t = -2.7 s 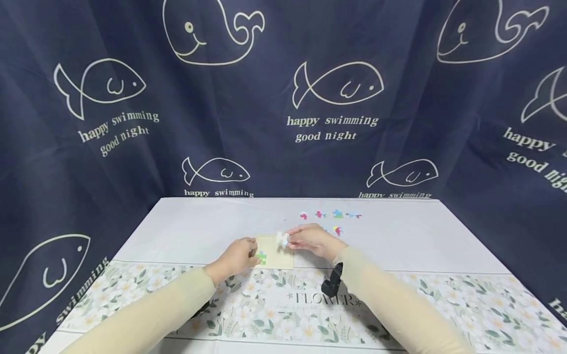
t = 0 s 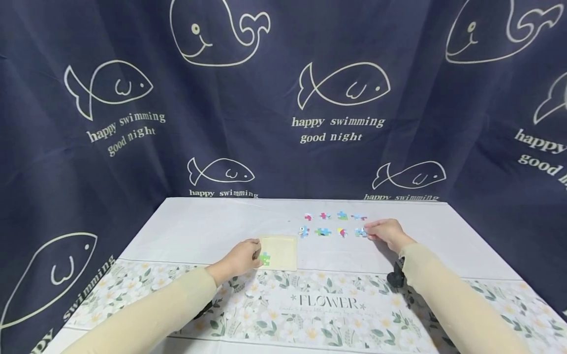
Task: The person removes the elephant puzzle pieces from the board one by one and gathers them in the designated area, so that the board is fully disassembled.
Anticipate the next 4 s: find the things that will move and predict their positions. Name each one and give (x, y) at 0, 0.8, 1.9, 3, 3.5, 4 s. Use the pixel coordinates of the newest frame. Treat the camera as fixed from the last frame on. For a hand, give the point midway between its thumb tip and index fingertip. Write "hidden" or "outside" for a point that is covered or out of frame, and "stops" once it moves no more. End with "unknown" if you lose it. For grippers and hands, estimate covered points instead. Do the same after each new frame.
right hand: (372, 231) (373, 230) (373, 228) (337, 226) (322, 231) (311, 234)

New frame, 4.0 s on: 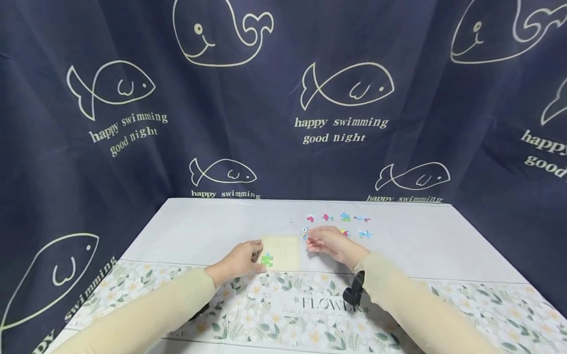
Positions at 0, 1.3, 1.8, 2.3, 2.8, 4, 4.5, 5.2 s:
green puzzle piece: (268, 260) (268, 260) (266, 257) (267, 257) (270, 254) (278, 244) (285, 240) (299, 238)
right hand: (313, 236) (279, 252) (275, 256) (273, 257) (276, 251) (286, 243) (293, 239) (307, 236)

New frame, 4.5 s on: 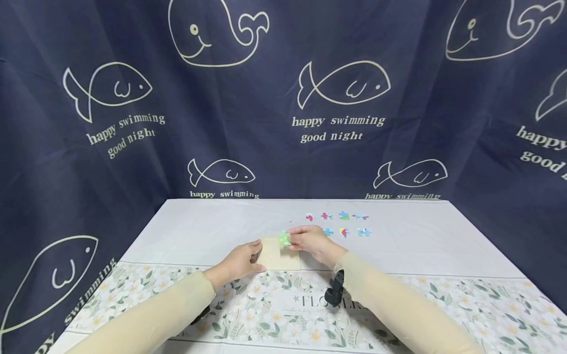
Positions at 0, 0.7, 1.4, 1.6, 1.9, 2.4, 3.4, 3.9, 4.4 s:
green puzzle piece: (284, 239) (298, 237) (310, 233) (317, 232) (324, 230) (342, 225) (379, 229) (383, 230) hidden
right hand: (292, 238) (306, 235) (320, 231) (325, 231) (333, 228) (350, 224) (390, 228) (394, 230) unknown

